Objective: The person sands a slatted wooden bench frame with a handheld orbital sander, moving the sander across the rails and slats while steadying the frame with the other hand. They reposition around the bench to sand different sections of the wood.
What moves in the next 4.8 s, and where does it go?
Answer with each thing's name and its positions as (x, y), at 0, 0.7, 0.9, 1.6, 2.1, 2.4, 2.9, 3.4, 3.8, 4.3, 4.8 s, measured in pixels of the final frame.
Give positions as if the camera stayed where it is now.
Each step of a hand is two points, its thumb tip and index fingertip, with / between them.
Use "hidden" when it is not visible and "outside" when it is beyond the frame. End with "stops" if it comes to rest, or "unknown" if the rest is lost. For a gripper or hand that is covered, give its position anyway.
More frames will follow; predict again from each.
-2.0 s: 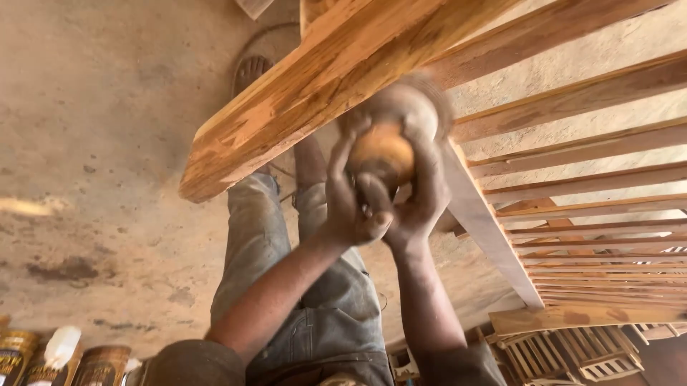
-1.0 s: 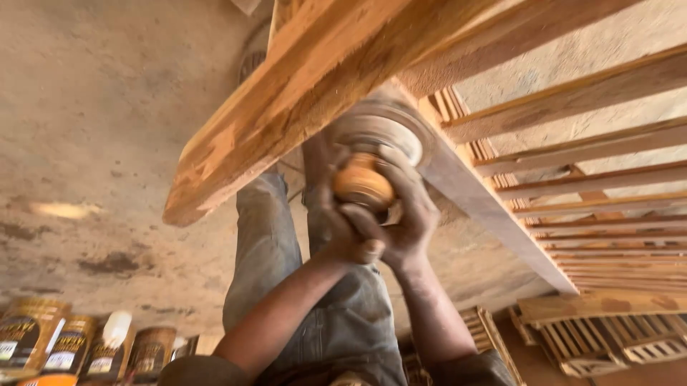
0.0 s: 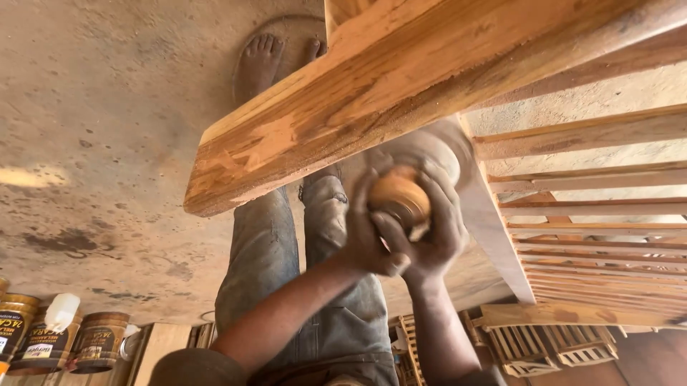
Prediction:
orange and grey orbital sander: (408, 180) (438, 186) (460, 210) (413, 171) (450, 233) (401, 190) (470, 243) (439, 161) (447, 215) (459, 246) (464, 238)
left hand: (404, 260)/(372, 166) (440, 264)/(411, 174) (465, 287)/(439, 204) (434, 246)/(413, 166) (433, 300)/(431, 226) (397, 268)/(380, 188) (451, 297)/(477, 248) (443, 215)/(426, 119) (436, 250)/(445, 214) (462, 291)/(480, 255) (453, 259)/(464, 233)
right hand: (380, 213)/(425, 173) (415, 227)/(459, 189) (439, 247)/(480, 213) (380, 217)/(425, 175) (425, 263)/(461, 237) (370, 229)/(407, 199) (451, 271)/(471, 258) (399, 189)/(444, 155) (431, 242)/(452, 219) (444, 260)/(459, 254) (453, 255)/(469, 237)

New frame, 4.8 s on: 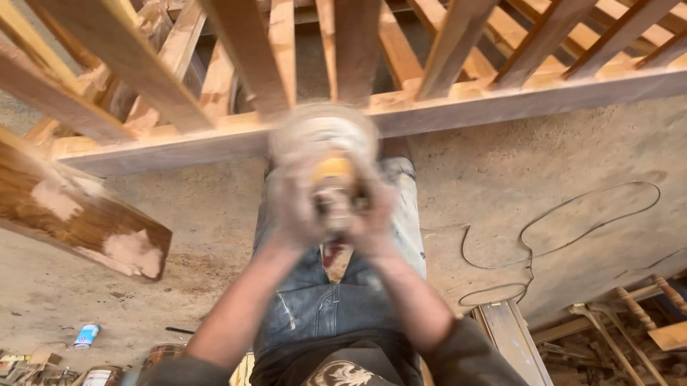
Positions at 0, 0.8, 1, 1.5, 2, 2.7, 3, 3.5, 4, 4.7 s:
orange and grey orbital sander: (328, 157) (622, 119) (504, 137) (643, 120) outside outside outside (631, 115) outside outside
left hand: (337, 189)/(320, 153) (663, 166)/(652, 111) (523, 164)/(511, 129) (660, 153)/(651, 114) outside outside outside (661, 166)/(602, 89) outside unknown
right hand: (325, 188)/(346, 146) (640, 147)/(659, 122) (499, 175)/(527, 136) (646, 147)/(655, 110) outside outside outside (597, 155)/(627, 114) outside outside

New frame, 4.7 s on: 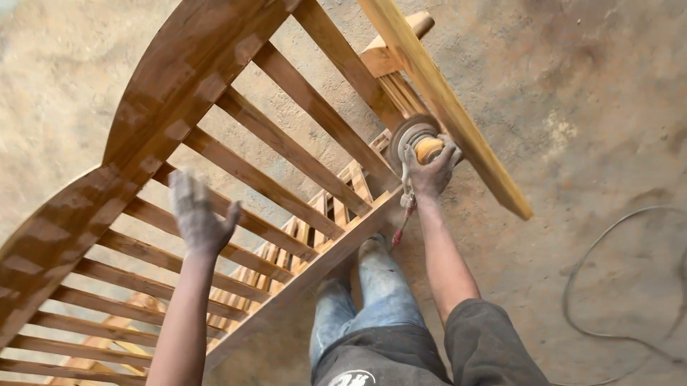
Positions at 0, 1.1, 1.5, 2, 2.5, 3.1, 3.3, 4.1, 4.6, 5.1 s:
orange and grey orbital sander: (421, 146) (341, 46) (361, 71) (395, 124) (347, 29) (364, 63) (389, 92) (385, 103) (415, 127) (368, 107)
left hand: (239, 199)/(204, 171) (283, 185)/(256, 148) (283, 187)/(256, 148) (283, 188)/(256, 150) (283, 185)/(256, 146) (287, 185)/(262, 146) (287, 186)/(262, 148) (283, 188)/(257, 150) (277, 183)/(249, 144) (262, 193)/(234, 160)
right hand: (408, 149)/(440, 136) (320, 55)/(349, 17) (338, 77)/(379, 52) (377, 123)/(419, 104) (334, 46)/outside (355, 78)/(379, 32) (376, 101)/(404, 60) (363, 106)/(402, 78) (394, 119)/(440, 108) (346, 111)/(386, 93)

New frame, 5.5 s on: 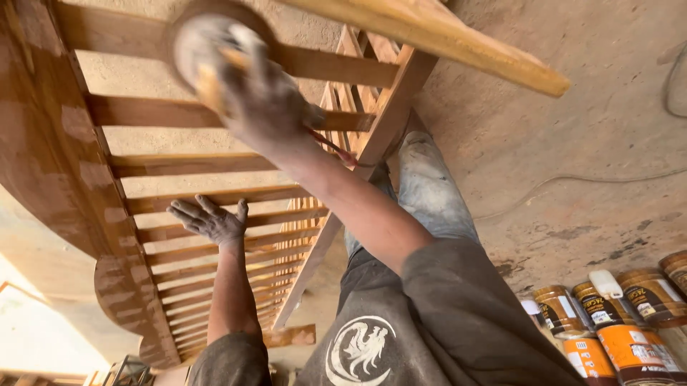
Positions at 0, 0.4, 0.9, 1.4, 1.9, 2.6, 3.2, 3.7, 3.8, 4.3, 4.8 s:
orange and grey orbital sander: (220, 66) (342, 86) (313, 67) (306, 56) (281, 82) (354, 61) (297, 61) (337, 95) (289, 88) (246, 51) (357, 90)
left hand: (244, 193)/(194, 190) (251, 193)/(205, 190) (260, 187)/(215, 181) (264, 185)/(222, 178) (273, 179)/(232, 166) (274, 182)/(231, 169) (264, 185)/(220, 175) (252, 183)/(205, 180) (249, 184)/(201, 181) (239, 189)/(190, 188) (234, 191)/(188, 190)
right hand: (205, 85)/(208, 39) (330, 107)/(340, 55) (311, 90)/(312, 27) (309, 83)/(303, 23) (287, 93)/(251, 42) (346, 75)/(358, 19) (299, 83)/(294, 29) (323, 110)/(344, 69) (277, 109)/(301, 56) (246, 77)/(248, 20) (337, 105)/(375, 70)

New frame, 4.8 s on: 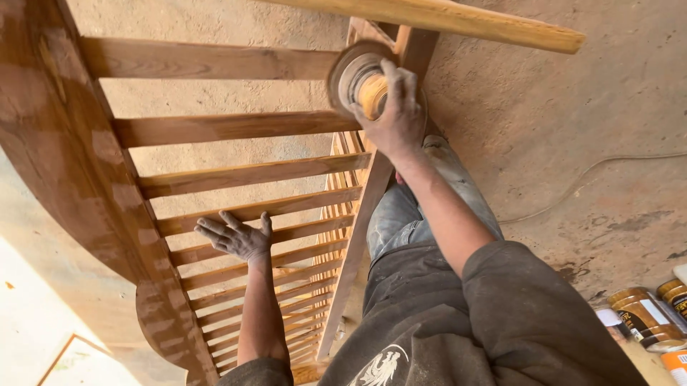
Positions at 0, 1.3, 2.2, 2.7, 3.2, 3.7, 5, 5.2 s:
orange and grey orbital sander: (368, 88) (316, 40) (353, 55) (207, 21) (212, 38) (348, 65) (244, 51) (287, 30)
left hand: (263, 211)/(220, 213) (290, 199)/(249, 197) (287, 199)/(245, 198) (285, 195)/(242, 193) (282, 196)/(239, 195) (288, 196)/(246, 193) (290, 186)/(245, 181) (289, 192)/(246, 185)
right hand: (351, 107)/(383, 64) (311, 41)/(323, 9) (358, 61)/(368, 20) (224, 35)/outside (233, 53)/outside (355, 90)/(365, 42) (210, 26)/outside (279, 39)/outside

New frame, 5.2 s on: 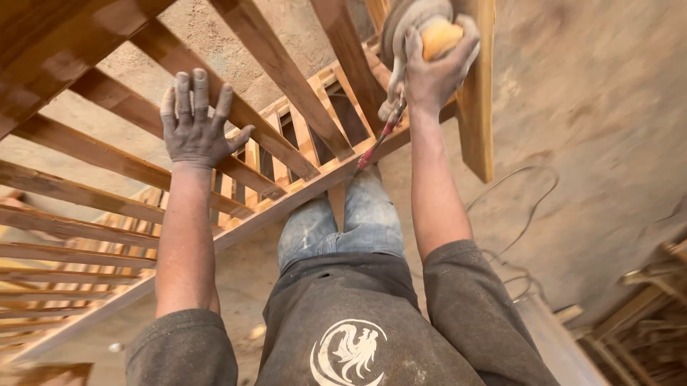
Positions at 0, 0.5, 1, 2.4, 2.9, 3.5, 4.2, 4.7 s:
orange and grey orbital sander: (427, 34) (424, 107) (420, 71) (449, 49) (428, 105) (413, 100) outside outside
left hand: (246, 130)/(225, 85) (230, 133)/(207, 92) (249, 129)/(225, 82) unknown
right hand: (412, 30)/(462, 17) (411, 99)/(447, 103) (403, 67)/(447, 62) (440, 37)/(482, 25) (423, 96)/(451, 93) (396, 98)/(435, 80) outside outside

